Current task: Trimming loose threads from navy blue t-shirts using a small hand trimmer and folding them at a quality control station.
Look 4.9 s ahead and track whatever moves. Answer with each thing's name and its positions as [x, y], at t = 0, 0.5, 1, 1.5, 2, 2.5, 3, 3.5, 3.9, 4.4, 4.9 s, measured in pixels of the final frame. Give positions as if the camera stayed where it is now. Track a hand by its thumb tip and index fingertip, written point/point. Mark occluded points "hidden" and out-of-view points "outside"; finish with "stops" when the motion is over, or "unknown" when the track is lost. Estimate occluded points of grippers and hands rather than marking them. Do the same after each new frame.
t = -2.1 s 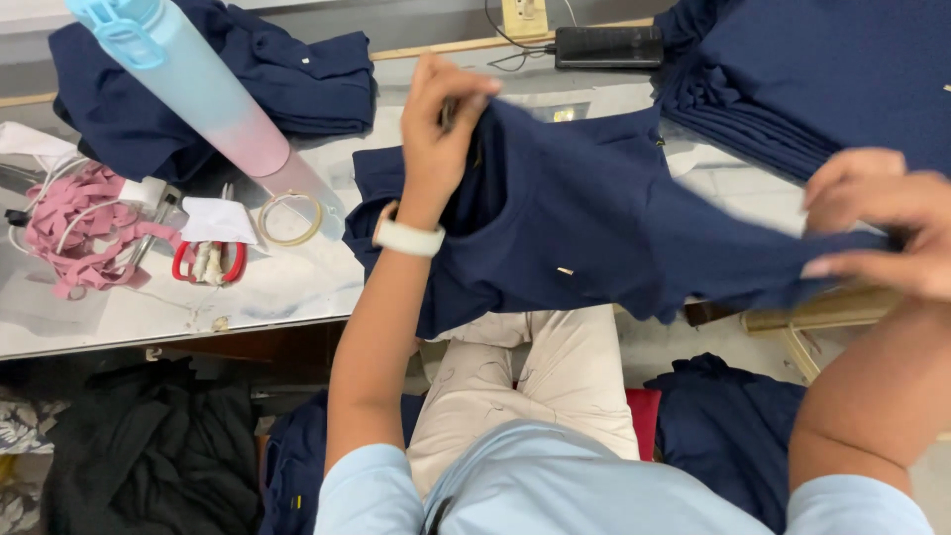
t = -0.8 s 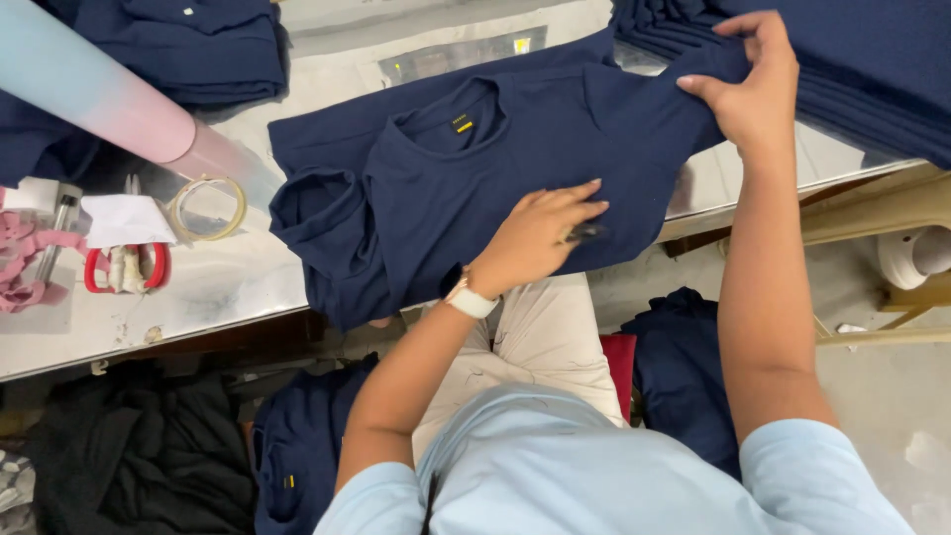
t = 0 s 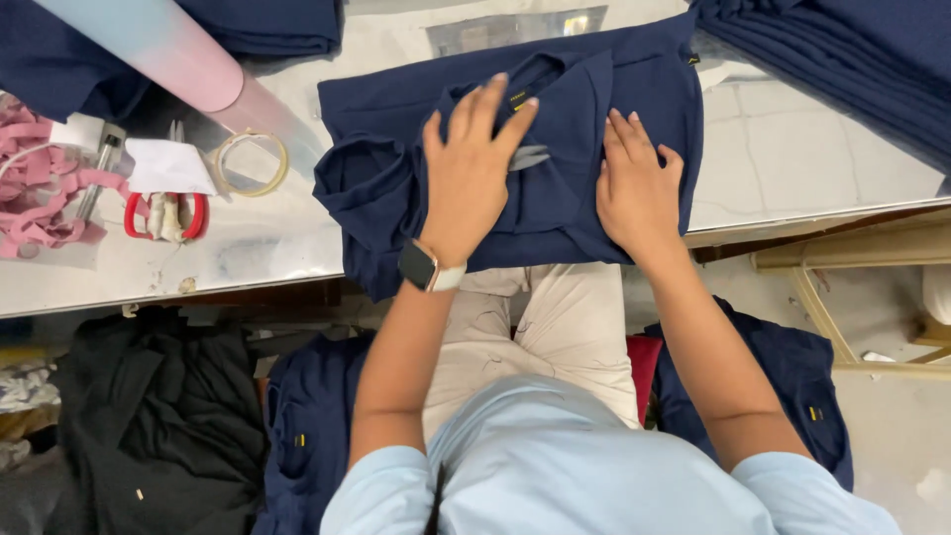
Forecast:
small black thread snips: [522, 158] [465, 156] [498, 212] [474, 198] [483, 203] [495, 222] [387, 213] [473, 166] [456, 182] [518, 233] [481, 218]
left hand: [484, 148]/[517, 102] [434, 148]/[460, 136] [515, 223]/[495, 214] [478, 206]/[482, 205] [487, 211]/[482, 209] [500, 232]/[494, 212] [413, 213]/[403, 191] [477, 172]/[475, 168] [479, 192]/[481, 186] [533, 208]/[537, 194] [534, 201]/[541, 200]
right hand: [612, 163]/[605, 123] [607, 162]/[603, 123] [527, 230]/[526, 219] [550, 215]/[549, 231] [544, 234]/[545, 241] [529, 223]/[526, 230] [561, 194]/[563, 221] [573, 198]/[572, 199] [635, 200]/[626, 186] [620, 212]/[617, 216] [610, 219]/[610, 225]

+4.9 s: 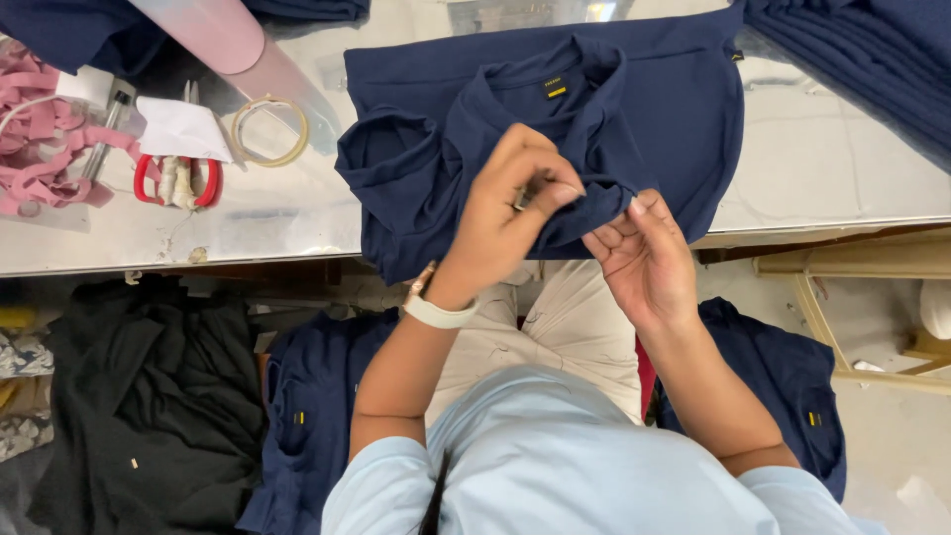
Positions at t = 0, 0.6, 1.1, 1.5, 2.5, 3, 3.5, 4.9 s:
navy blue t-shirt: [550, 134] [551, 138] [548, 139] [550, 139] [551, 143] [540, 147] [582, 148] [412, 104]
small black thread snips: [522, 199] [556, 199] [562, 197] [521, 200] [505, 206] [528, 233] [428, 177] [240, 26]
left hand: [578, 185]/[587, 184] [563, 201]/[571, 182] [566, 208]/[557, 175] [552, 209]/[543, 169] [523, 204]/[527, 202] [564, 238]/[550, 207] [423, 192]/[458, 124] [259, 50]/[264, 26]
right hand: [640, 211]/[639, 217] [638, 211]/[636, 216] [634, 210]/[630, 214] [632, 208]/[630, 213] [652, 190]/[643, 191] [668, 210]/[660, 192] [840, 153]/[857, 115] [452, 128]/[455, 37]

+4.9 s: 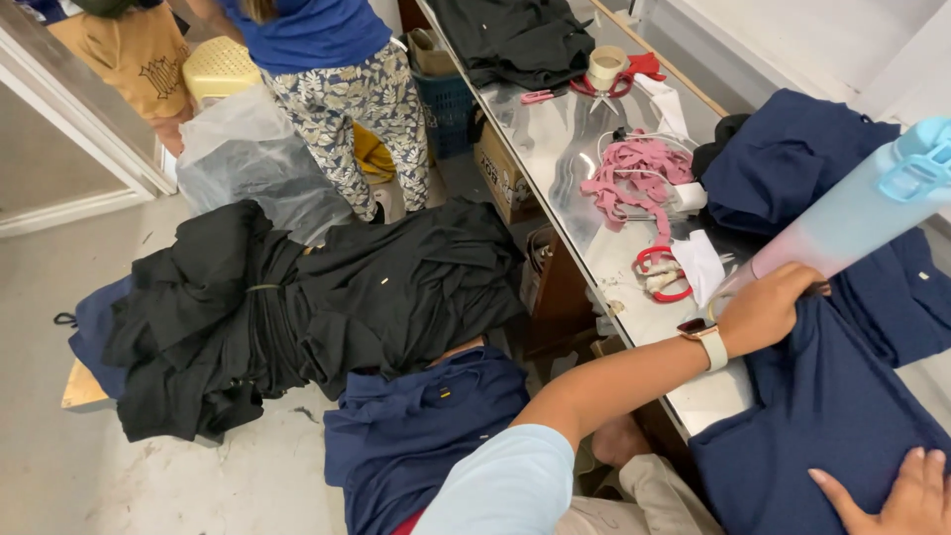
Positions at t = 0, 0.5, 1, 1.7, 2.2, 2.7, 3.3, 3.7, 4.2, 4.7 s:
navy blue t-shirt: [832, 431] [832, 434] [841, 440] [875, 530] outside outside outside outside outside outside
small black thread snips: [819, 287] hidden hidden hidden outside [937, 505] [914, 515] outside outside [828, 526]
left hand: [806, 303]/[831, 303] [809, 303]/[832, 302] [825, 315]/[842, 311] [898, 364]/[926, 362] outside outside outside outside outside outside
right hand: [822, 471]/[919, 450] [802, 473]/[914, 448] [776, 483]/[861, 445] outside outside outside outside outside outside outside

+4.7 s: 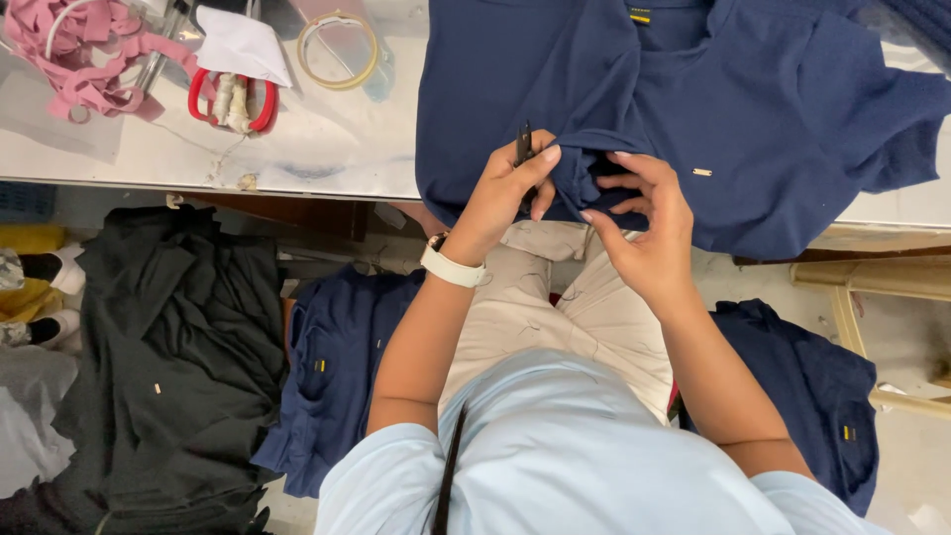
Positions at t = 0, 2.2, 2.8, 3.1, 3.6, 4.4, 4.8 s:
navy blue t-shirt: [654, 116] [639, 270] [700, 80] [715, 62] [690, 85] [700, 108] [698, 105]
small black thread snips: [525, 147] [248, 225] [435, 145] [493, 120] [555, 178] [556, 186] [577, 164]
left hand: [554, 151]/[560, 165] [299, 193]/[165, 126] outside [496, 130]/[505, 110] [597, 208]/[560, 164] [547, 196]/[565, 161] [591, 175]/[565, 162]

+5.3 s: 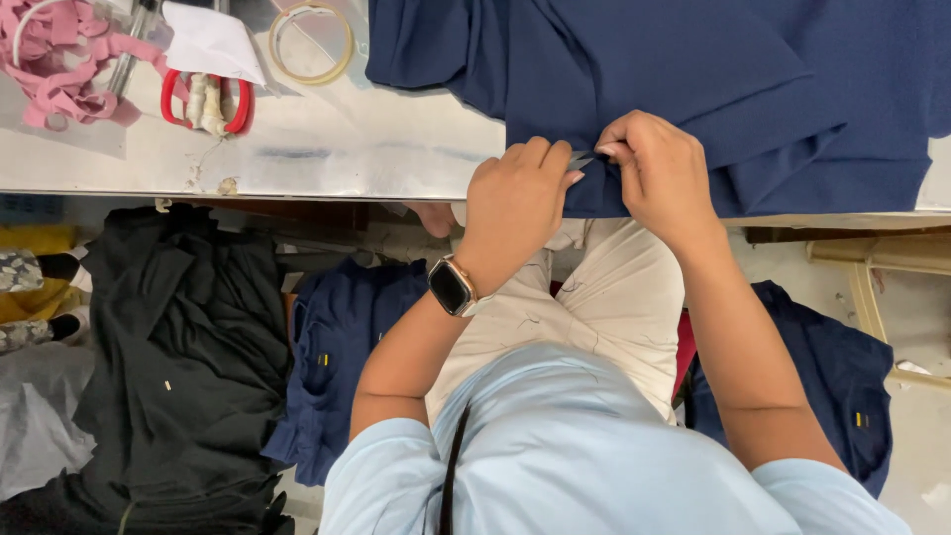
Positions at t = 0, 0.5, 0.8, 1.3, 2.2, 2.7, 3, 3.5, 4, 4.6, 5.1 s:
small black thread snips: [576, 159] [585, 150] [578, 153] [543, 154] [570, 167] [563, 169] [553, 161] [560, 170] [556, 171] [555, 161] [599, 138]
left hand: [580, 172]/[563, 153] [590, 162]/[576, 150] [588, 166]/[567, 157] [546, 164]/[537, 155] [577, 177]/[552, 169] [569, 177]/[548, 179] [563, 175]/[539, 167] [567, 180]/[542, 175] [560, 182]/[540, 181] [562, 171]/[537, 176] [612, 181]/[587, 138]
right hand: [604, 138]/[608, 153] [617, 155]/[614, 156] [633, 137]/[633, 147] [602, 160]/[604, 156] [588, 143]/[589, 153] [637, 132]/[634, 139] [582, 168]/[578, 151] [593, 140]/[590, 152] [590, 148]/[589, 160] [697, 126]/[671, 148] [640, 146]/[638, 149]

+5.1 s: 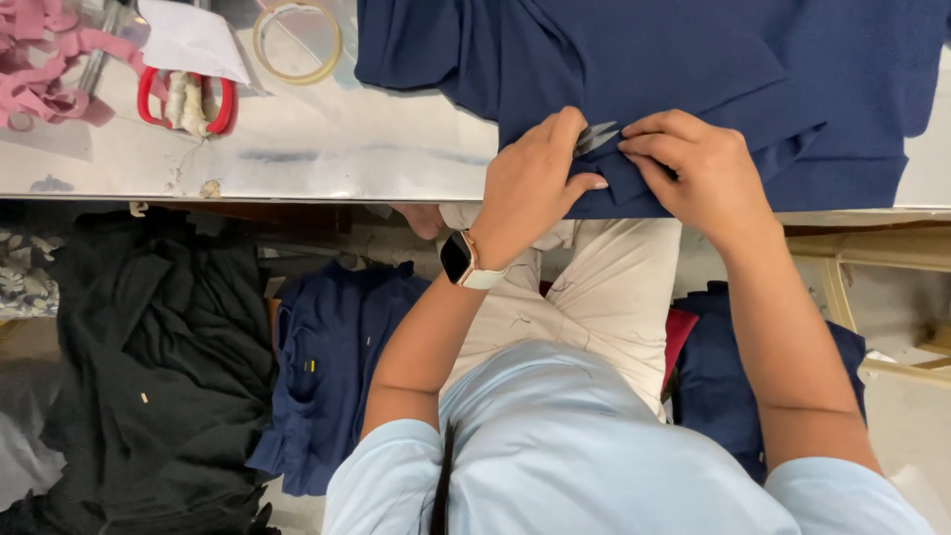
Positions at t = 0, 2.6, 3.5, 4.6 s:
navy blue t-shirt: [669, 83] [562, 39] [680, 74] [677, 88]
small black thread snips: [593, 140] [513, 116] [523, 142] [528, 155]
left hand: [605, 182]/[581, 140] [542, 133]/[530, 104] [546, 151]/[533, 135] [546, 173]/[536, 161]
right hand: [633, 148]/[631, 151] [641, 67]/[637, 65] [609, 123]/[617, 114] [681, 154]/[679, 148]

